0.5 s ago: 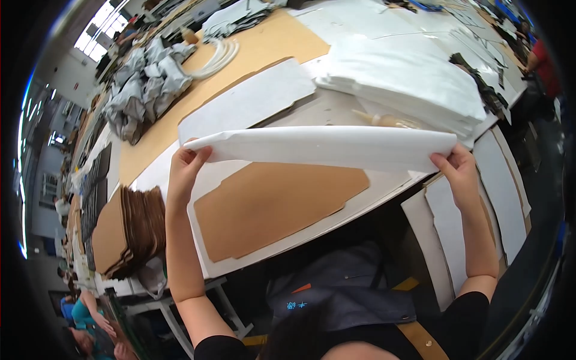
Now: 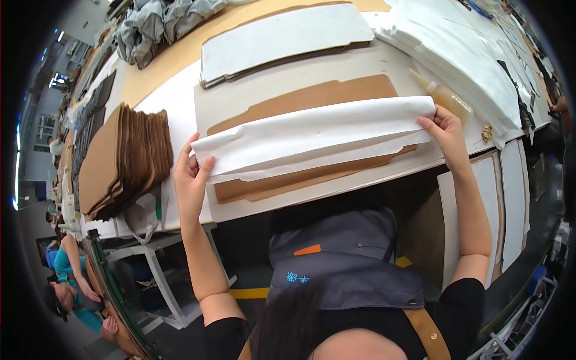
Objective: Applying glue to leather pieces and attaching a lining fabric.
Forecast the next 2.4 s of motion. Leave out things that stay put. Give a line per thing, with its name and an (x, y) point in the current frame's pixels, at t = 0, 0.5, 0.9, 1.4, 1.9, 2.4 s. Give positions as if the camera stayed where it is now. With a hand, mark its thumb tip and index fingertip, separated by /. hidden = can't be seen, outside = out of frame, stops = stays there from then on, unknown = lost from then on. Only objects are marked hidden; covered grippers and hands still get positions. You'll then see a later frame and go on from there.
white lining fabric strip: (315, 135) (308, 157) (309, 157) (309, 157) (313, 155) (314, 154)
left hand: (213, 155)/(201, 133) (218, 179)/(201, 160) (220, 178)/(205, 160) (222, 180)/(206, 161) unknown
right hand: (420, 117)/(416, 110) (412, 128)/(410, 123) (411, 128)/(409, 122) (408, 128)/(407, 122) (405, 128)/(406, 124) (403, 131)/(412, 130)

